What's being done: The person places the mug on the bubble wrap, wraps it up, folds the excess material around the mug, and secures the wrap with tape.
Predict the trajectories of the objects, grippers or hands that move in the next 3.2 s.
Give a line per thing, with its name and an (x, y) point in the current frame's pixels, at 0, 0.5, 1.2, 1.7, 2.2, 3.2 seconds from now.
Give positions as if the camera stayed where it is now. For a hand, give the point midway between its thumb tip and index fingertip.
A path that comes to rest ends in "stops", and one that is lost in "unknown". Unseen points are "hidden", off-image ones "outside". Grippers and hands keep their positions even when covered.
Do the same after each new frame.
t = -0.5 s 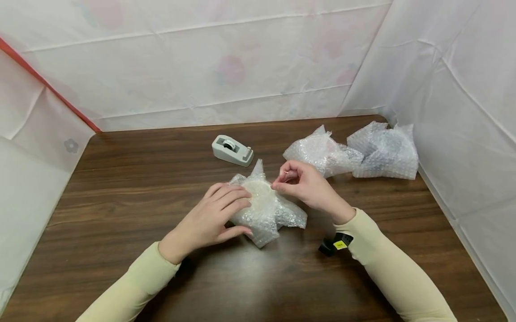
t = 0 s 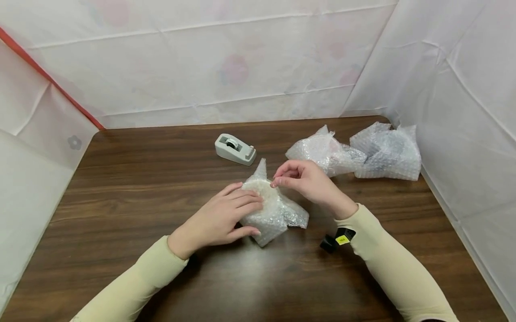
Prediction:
right hand: (268, 180) (260, 180) stops

